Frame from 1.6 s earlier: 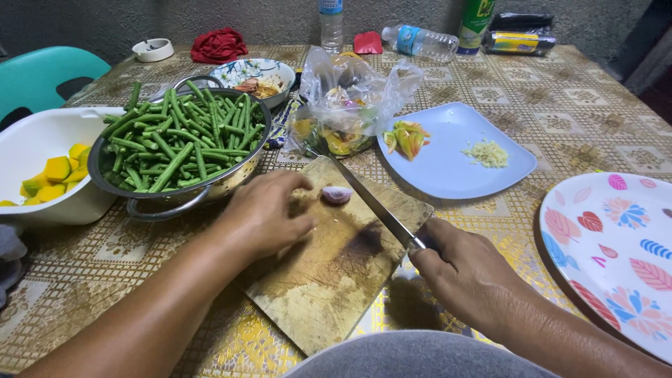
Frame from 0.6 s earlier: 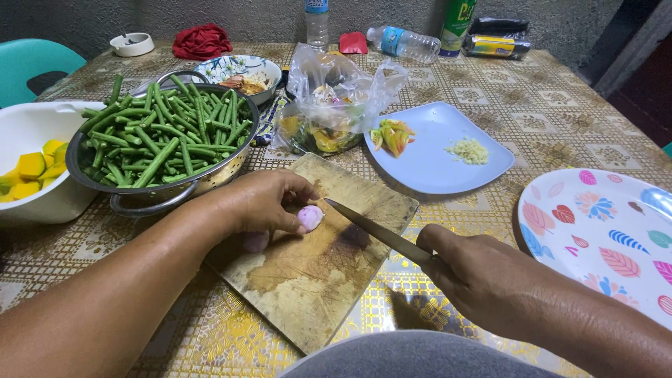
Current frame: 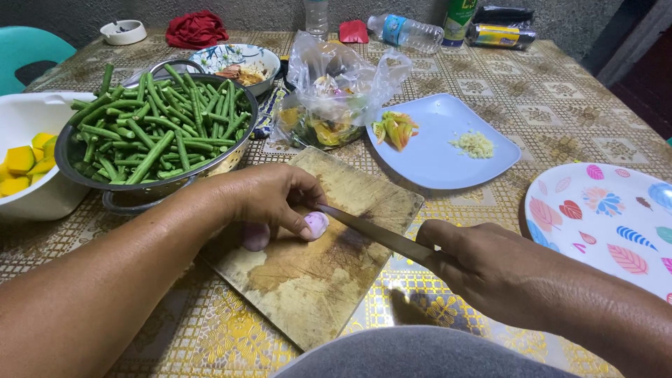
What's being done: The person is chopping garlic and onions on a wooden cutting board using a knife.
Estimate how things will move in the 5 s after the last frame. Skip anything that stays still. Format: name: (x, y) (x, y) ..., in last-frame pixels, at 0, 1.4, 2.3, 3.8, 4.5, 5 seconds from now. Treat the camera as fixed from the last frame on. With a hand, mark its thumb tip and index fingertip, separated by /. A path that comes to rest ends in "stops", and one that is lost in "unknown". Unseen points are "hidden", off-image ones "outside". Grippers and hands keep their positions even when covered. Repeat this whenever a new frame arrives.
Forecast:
kitchen knife with green handle: (407, 248) (382, 251) (356, 246) (356, 237) (345, 236) (345, 236)
left hand: (314, 239)/(325, 212) (306, 249)/(323, 222) (304, 250)/(320, 221) (301, 247)/(320, 230) (298, 245)/(315, 230) (307, 241)/(321, 220)
right hand: (432, 263)/(431, 261) (403, 275)/(413, 267) (375, 262)/(380, 253) (376, 250)/(380, 245) (363, 254)/(368, 246) (366, 250)/(371, 242)

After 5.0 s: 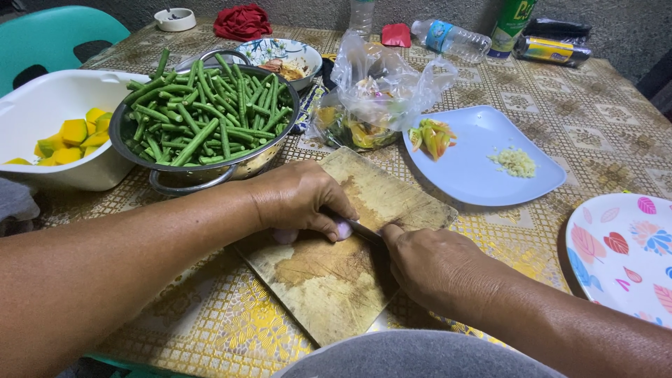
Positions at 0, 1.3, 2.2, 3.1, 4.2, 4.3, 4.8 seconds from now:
kitchen knife with green handle: (376, 238) (370, 245) (371, 246) (365, 245) (364, 247) (370, 247) (449, 272)
left hand: (337, 240)/(353, 220) (333, 245)/(350, 224) (334, 243)/(348, 220) (330, 246)/(337, 229) (336, 248)/(344, 233) (337, 248)/(344, 232) (337, 241)/(362, 208)
right hand: (398, 255)/(401, 247) (387, 264)/(393, 257) (394, 261)/(394, 251) (382, 259)/(389, 259) (381, 257)/(389, 256) (386, 259)/(394, 255) (485, 298)/(497, 301)

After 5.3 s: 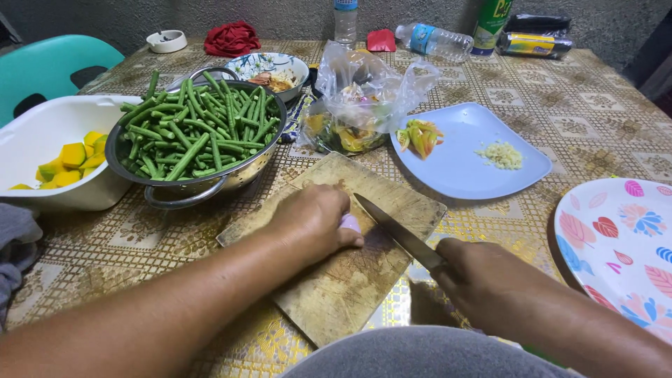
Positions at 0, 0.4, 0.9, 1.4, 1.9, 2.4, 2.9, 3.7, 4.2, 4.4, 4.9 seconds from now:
kitchen knife with green handle: (420, 250) (422, 225) (439, 238) (457, 245) (471, 247) (419, 237) (390, 242) (399, 244) (401, 248) (400, 247) (377, 241)
left hand: (361, 252)/(343, 228) (366, 239)/(340, 214) (368, 240)/(343, 213) (370, 241)/(341, 216) (361, 236)/(342, 213) (355, 234)/(336, 221) (365, 244)/(346, 237) (366, 243)/(340, 235) (363, 246)/(337, 231) stops
right hand: (435, 274)/(448, 284) (445, 260)/(466, 261) (482, 296)/(475, 271) (493, 304)/(469, 249) (509, 320)/(485, 253) (439, 265)/(432, 243) (416, 286)/(395, 251) (418, 272)/(412, 252) (418, 277)/(423, 267) (419, 274)/(429, 263) (402, 258)/(400, 250)

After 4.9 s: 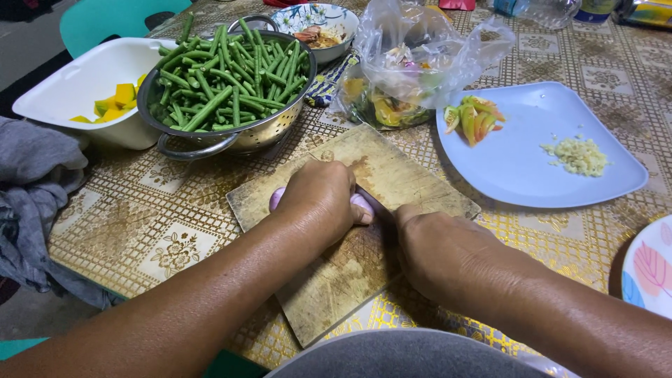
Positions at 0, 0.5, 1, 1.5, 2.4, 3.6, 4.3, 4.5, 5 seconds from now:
kitchen knife with green handle: (388, 220) (390, 224) (395, 223) (412, 215) (390, 222) (404, 220) (386, 213) (393, 215) (400, 214)
right hand: (412, 243)/(414, 235) (425, 250)/(423, 238) (428, 249)/(429, 235) (420, 243)/(433, 239) (404, 246)/(411, 243) (425, 251)/(428, 241) (406, 236)/(413, 238) (418, 240)/(423, 238) (423, 246)/(425, 236)

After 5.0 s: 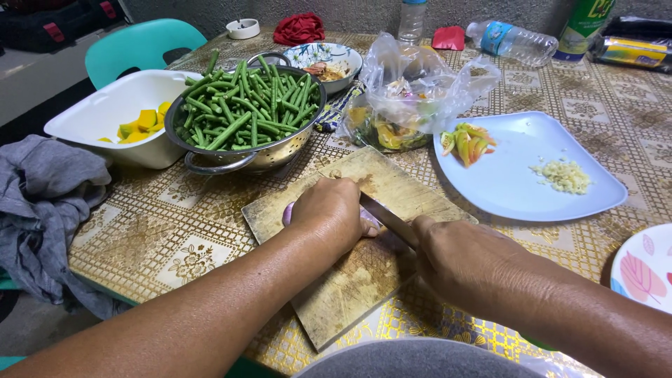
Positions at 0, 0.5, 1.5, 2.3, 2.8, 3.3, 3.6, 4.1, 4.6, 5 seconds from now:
kitchen knife with green handle: (402, 230) (398, 230) (406, 232) (387, 230) (400, 234) (382, 227) (389, 229) (399, 233) (387, 235) (383, 233)
left hand: (376, 233)/(357, 218) (374, 234)/(352, 222) (377, 236)/(351, 217) (374, 236)/(351, 221) (371, 236)/(350, 221) (372, 237)/(353, 226) (373, 235)/(353, 224) (371, 235)/(359, 221) (363, 235)/(343, 220) (355, 230)/(343, 217)
right hand: (424, 259)/(425, 250) (418, 259)/(417, 246) (428, 259)/(436, 257) (405, 254)/(410, 253) (421, 263)/(424, 253) (399, 253)/(406, 251) (410, 255)/(414, 252) (419, 261)/(425, 256) (410, 262)/(412, 253) (402, 259)/(408, 257)

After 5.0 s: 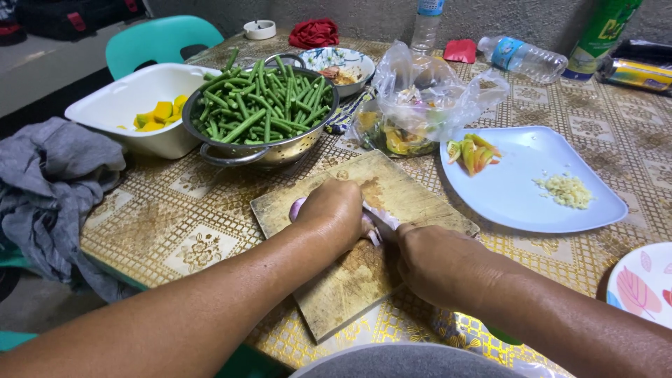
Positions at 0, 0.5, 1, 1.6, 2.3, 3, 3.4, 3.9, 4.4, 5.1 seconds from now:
kitchen knife with green handle: (390, 231) (419, 234) (407, 240) (393, 237) (406, 241) (393, 241) (401, 240) (412, 246) (394, 238) (420, 224)
peeled red onion half: (373, 226) (373, 221) (376, 225) (370, 223) (375, 226) (373, 226) (375, 224) (376, 226) (376, 224) (378, 211)
right hand: (407, 257)/(413, 257) (440, 257)/(446, 265) (428, 270)/(429, 267) (414, 261)/(416, 254) (422, 268)/(435, 265) (411, 269)/(419, 268) (411, 265)/(419, 265) (427, 272)/(440, 273) (407, 262)/(417, 264) (426, 250)/(450, 228)

